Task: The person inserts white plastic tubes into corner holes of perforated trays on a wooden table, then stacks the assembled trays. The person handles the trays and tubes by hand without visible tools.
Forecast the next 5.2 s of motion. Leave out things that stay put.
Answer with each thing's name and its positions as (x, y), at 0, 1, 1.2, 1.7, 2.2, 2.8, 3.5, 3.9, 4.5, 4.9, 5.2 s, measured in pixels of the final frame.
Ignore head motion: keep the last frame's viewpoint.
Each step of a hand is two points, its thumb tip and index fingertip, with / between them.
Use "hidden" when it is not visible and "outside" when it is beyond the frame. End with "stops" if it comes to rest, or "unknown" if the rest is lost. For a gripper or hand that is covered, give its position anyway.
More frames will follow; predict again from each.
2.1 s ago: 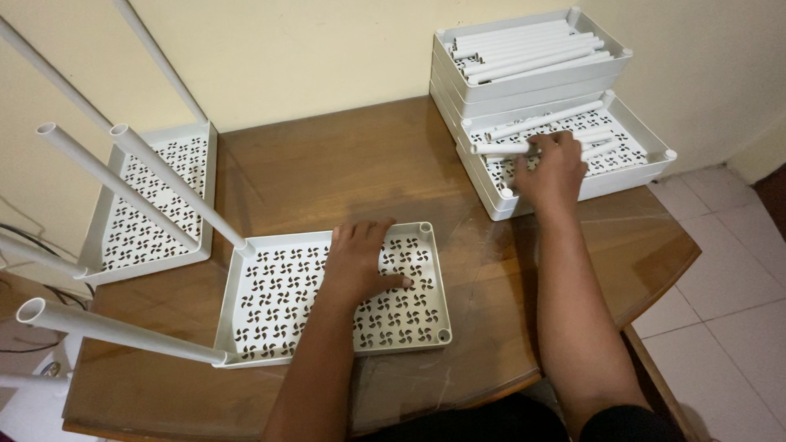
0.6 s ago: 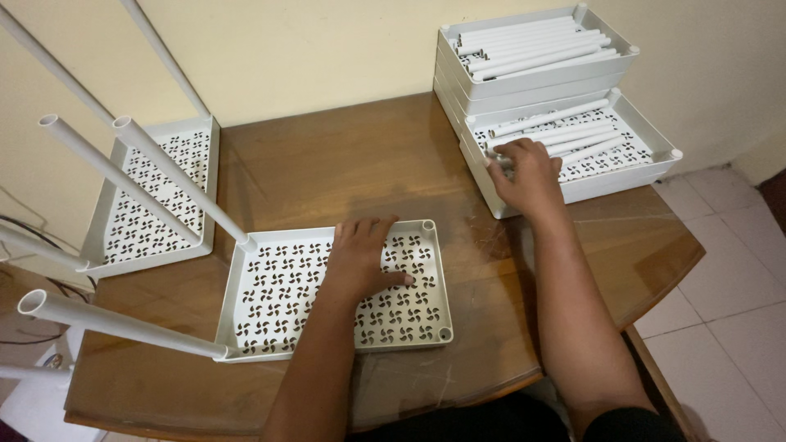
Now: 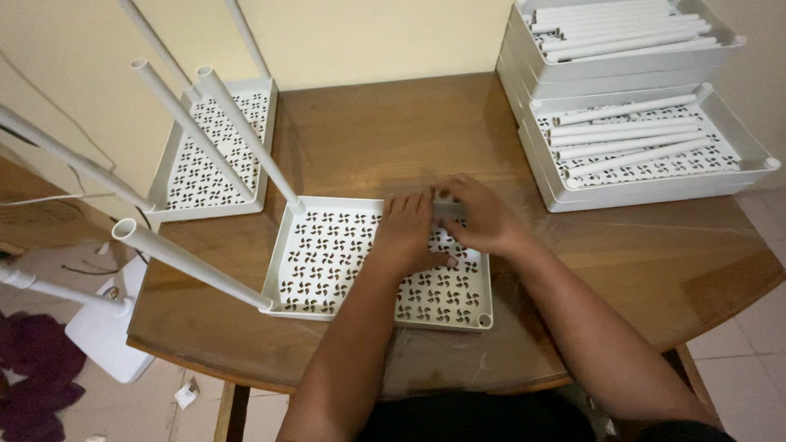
white perforated tray: (378, 263) (439, 280) (443, 275) (442, 308) (451, 313) (454, 312) (451, 311) (450, 309) (448, 305) (445, 316) (446, 317)
white plastic tube: (252, 140) (252, 140) (252, 140) (252, 140) (506, 127) (506, 118) (502, 119) (497, 123) (485, 115) (516, 135) (517, 136)
left hand: (455, 272)/(427, 190) (427, 222)/(377, 175) (432, 229)/(399, 176) (451, 242)/(443, 216) (471, 251)/(468, 225) (451, 238)/(449, 190) (449, 234)/(446, 190) (449, 235)/(443, 190) (437, 230)/(435, 186) (451, 248)/(456, 199) (451, 245)/(456, 199)
right hand: (444, 223)/(436, 184) (481, 232)/(490, 235) (466, 226)/(463, 206) (467, 183)/(474, 169) (464, 158)/(479, 179) (465, 142)/(486, 172) (465, 143)/(478, 174) (488, 150)/(468, 143) (472, 149)/(469, 133) (482, 155)/(490, 161) (475, 154)/(500, 186)

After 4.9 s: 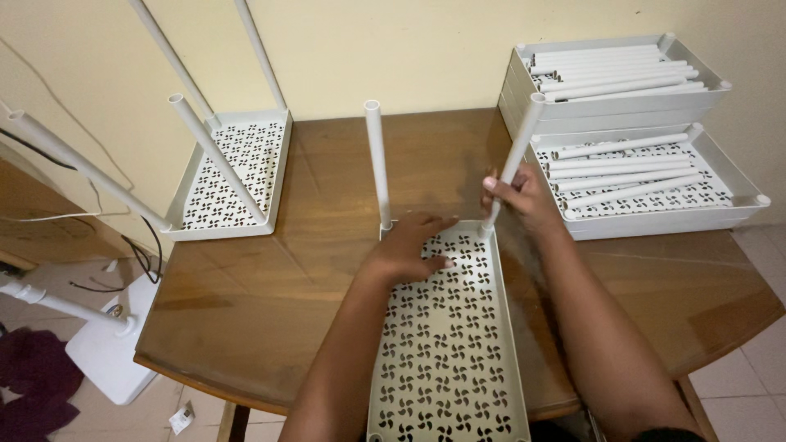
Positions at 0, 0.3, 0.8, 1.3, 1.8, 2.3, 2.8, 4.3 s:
white plastic tube: (513, 162) (515, 163) (510, 152) (508, 155) (507, 157) (501, 152) (489, 153) (489, 148)
left hand: (451, 268)/(456, 221) (451, 265)/(456, 221) (447, 258)/(453, 217) (449, 256)/(449, 218) (452, 269)/(450, 218) (451, 265)/(448, 220) (448, 284)/(440, 218) (438, 283)/(436, 218)
right hand: (482, 180)/(489, 186) (475, 179)/(499, 210) (476, 161)/(487, 196) (483, 163)/(473, 193) (462, 179)/(486, 206) (473, 167)/(474, 200) (464, 173)/(465, 203) (473, 188)/(466, 183)

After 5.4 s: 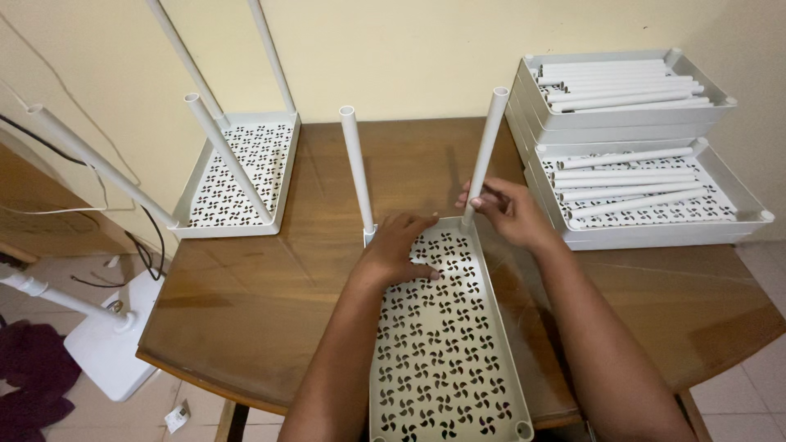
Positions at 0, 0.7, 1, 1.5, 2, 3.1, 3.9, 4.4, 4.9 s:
white plastic tube: (484, 156) (481, 155) (486, 155) (486, 156) (488, 162) (512, 162) (501, 156) (499, 159) (481, 150)
left hand: (438, 286)/(435, 219) (433, 285)/(436, 217) (436, 286)/(438, 219) (438, 286)/(439, 217) (439, 286)/(440, 220) (446, 281)/(452, 222) (441, 279)/(447, 218) (441, 279)/(444, 218) (439, 279)/(439, 220)
right hand: (471, 201)/(463, 187) (468, 202)/(467, 193) (467, 200)/(471, 195) (468, 196)/(475, 195) (478, 184)/(461, 177) (489, 173)/(478, 203) (478, 181)/(473, 198) (475, 208)/(466, 198) (467, 194)/(469, 196)

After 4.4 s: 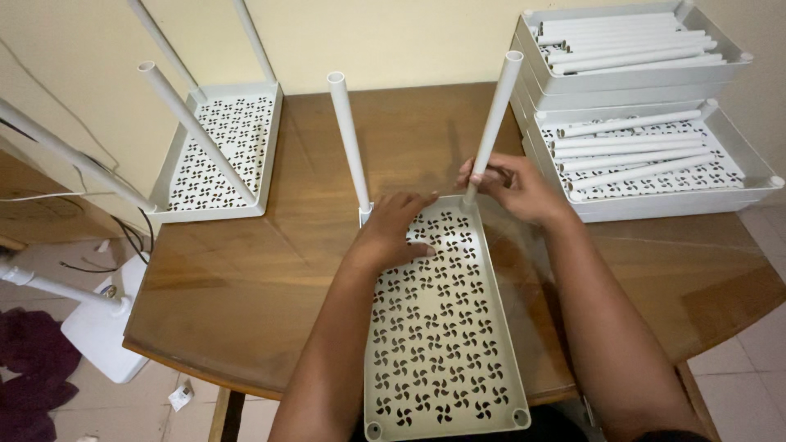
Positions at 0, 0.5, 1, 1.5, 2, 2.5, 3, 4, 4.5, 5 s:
white plastic tube: (493, 128) (474, 118) (480, 127) (474, 125) (477, 125) (485, 127) (481, 125) (480, 125) (479, 121) (521, 92)
right hand: (467, 182)/(458, 172) (459, 167)/(461, 169) (463, 188)/(454, 173) (461, 182)/(459, 172) (456, 179)/(469, 179) (461, 187)/(452, 172) (459, 187)/(458, 176) (452, 179)/(469, 178) (464, 186)/(459, 171) (480, 152)/(488, 154)

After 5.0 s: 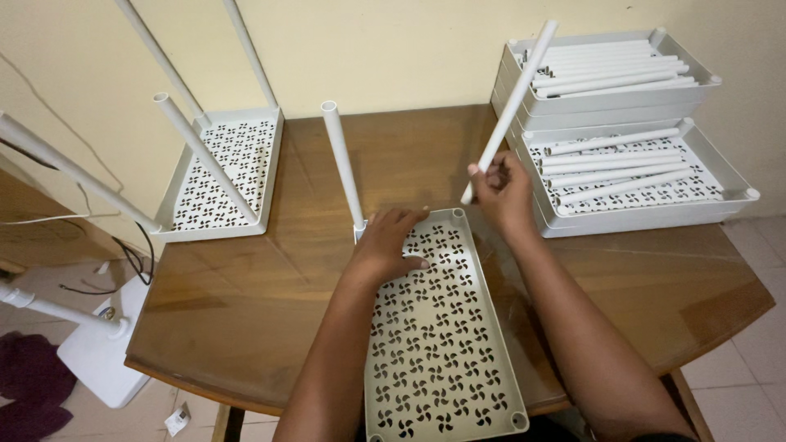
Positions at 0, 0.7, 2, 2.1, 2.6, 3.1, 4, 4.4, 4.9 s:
white perforated tray: (437, 324) (431, 321) (440, 325) (441, 325) (455, 309) (457, 318) (457, 329) (455, 325) (450, 325)
white plastic tube: (510, 112) (616, 142) (593, 150) stops
white plastic tube: (344, 165) (344, 165) (344, 165) (344, 165) (344, 165) (344, 165) (402, 153) (397, 152) (395, 152)
left hand: (429, 273)/(426, 211) (429, 269)/(427, 211) (444, 244)/(433, 209) (430, 220)/(430, 217) (379, 189)/(379, 204) (418, 235)/(402, 209) (404, 227)/(399, 210) (400, 236)/(403, 211) (397, 236)/(397, 209)
right hand: (473, 168)/(482, 169) (572, 146)/(572, 149) (447, 202)/(448, 191) (428, 214)/(426, 202) (460, 208)/(448, 196) (411, 221)/(414, 168) (386, 161)/(395, 193) (382, 167)/(399, 195) (383, 173)/(386, 196)

